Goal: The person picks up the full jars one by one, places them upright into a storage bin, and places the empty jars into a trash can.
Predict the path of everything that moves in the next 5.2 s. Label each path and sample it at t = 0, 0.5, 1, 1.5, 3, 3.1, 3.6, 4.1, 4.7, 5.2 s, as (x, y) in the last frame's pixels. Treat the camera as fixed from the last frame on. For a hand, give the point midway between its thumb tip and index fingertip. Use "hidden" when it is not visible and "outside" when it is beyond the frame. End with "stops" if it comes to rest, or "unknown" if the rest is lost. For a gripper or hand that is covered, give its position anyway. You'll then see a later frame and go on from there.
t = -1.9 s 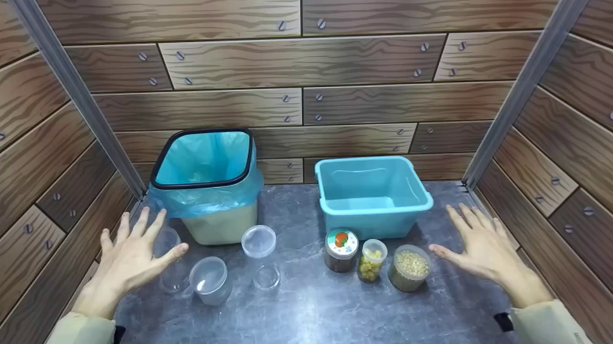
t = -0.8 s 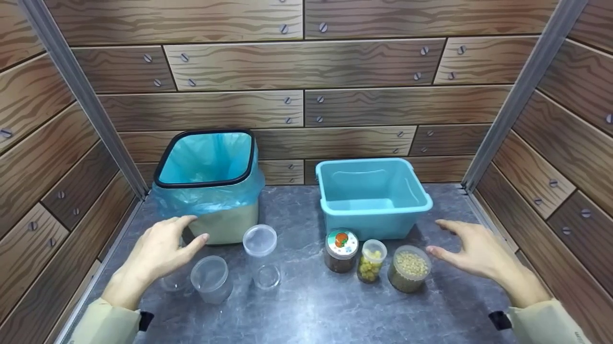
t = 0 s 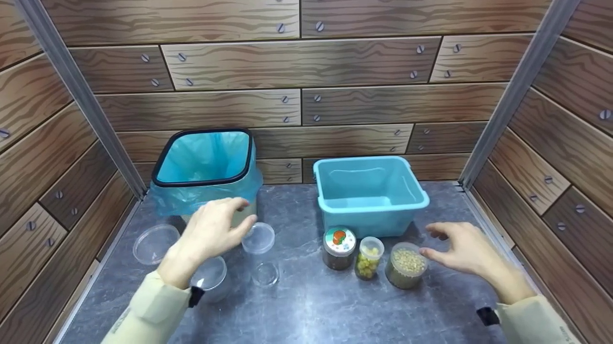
wide clear jar of beige grains: (406, 266) (406, 266) (406, 266) (406, 266) (405, 265) (405, 265) (411, 267) (421, 240) (410, 190) (397, 179)
left hand: (263, 215) (303, 215) (326, 213) (337, 209) (341, 196) unknown
right hand: (427, 241) (419, 248) (415, 252) (415, 257) (413, 260) (414, 260) (421, 259) (431, 234) (421, 185) (406, 175)

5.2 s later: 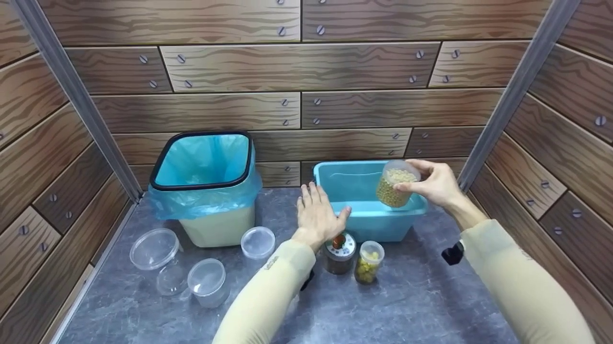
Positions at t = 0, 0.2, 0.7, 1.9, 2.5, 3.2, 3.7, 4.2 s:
wide clear jar of beige grains: (397, 183) (397, 181) (392, 181) (387, 186) (386, 202) stops
right hand: (406, 179) (405, 176) (399, 177) (394, 182) (394, 180) (390, 184) (388, 198) (387, 214)

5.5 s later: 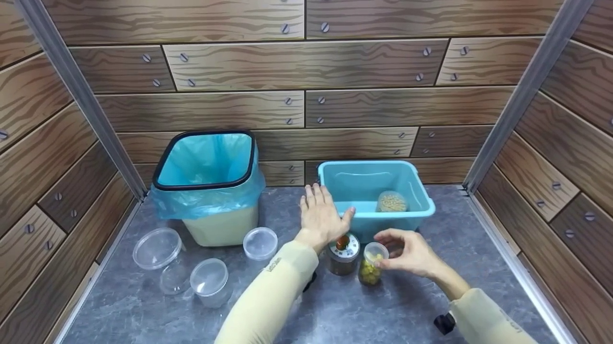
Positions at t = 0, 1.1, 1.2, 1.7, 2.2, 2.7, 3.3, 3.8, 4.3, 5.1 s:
slim clear jar of yellow pieces: (373, 264) (372, 264) (372, 263) (378, 243) (385, 208) (379, 181) (371, 187) (371, 193) (370, 195) (369, 200)
right hand: (383, 254) (379, 256) (380, 255) (389, 236) (397, 200) (389, 172) (379, 178) (377, 186) stops

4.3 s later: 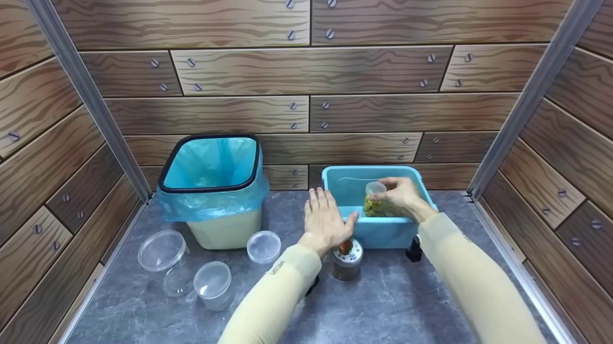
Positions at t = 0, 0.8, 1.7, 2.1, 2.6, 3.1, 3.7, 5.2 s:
jar of brown food with printed lid: (347, 259) (347, 259) (347, 259) (347, 259) (347, 259) (347, 259) (349, 258) (376, 270)
right hand: (380, 193) (384, 193) (377, 213) (372, 232) (365, 247) (358, 254) (354, 255) (384, 265)

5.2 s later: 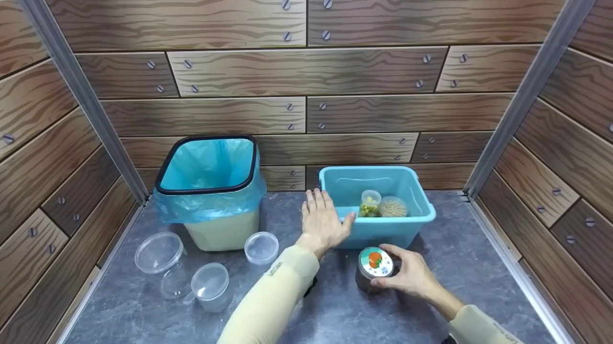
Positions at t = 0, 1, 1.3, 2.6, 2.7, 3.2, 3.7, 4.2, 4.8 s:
jar of brown food with printed lid: (374, 269) (382, 258) (389, 237) (354, 184) (353, 185) (346, 189) (344, 193) (342, 207) (342, 207)
right hand: (381, 265) (388, 254) (394, 232) (363, 179) (361, 181) (354, 186) (352, 188) (360, 185) (360, 194)

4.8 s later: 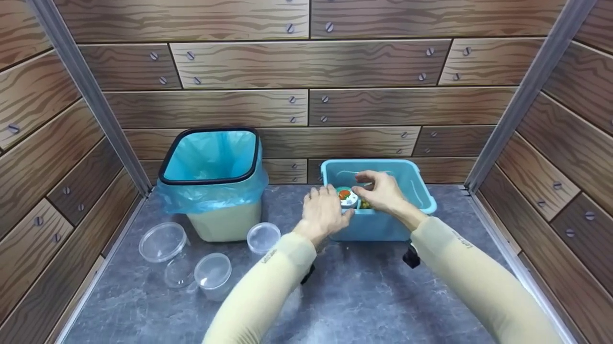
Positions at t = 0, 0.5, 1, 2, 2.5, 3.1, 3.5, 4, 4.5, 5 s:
tall empty clear jar with lid: (264, 247) (264, 247) (264, 247) (264, 247) (267, 254) (266, 254) (272, 234) (270, 187) (244, 131) (228, 136)
left hand: (349, 201) (335, 204) (291, 188) (199, 170) (198, 171) unknown
right hand: (361, 187) (348, 202) (323, 218) (286, 237) (275, 243) (272, 243) (279, 218) (280, 169) (260, 106) (239, 118)

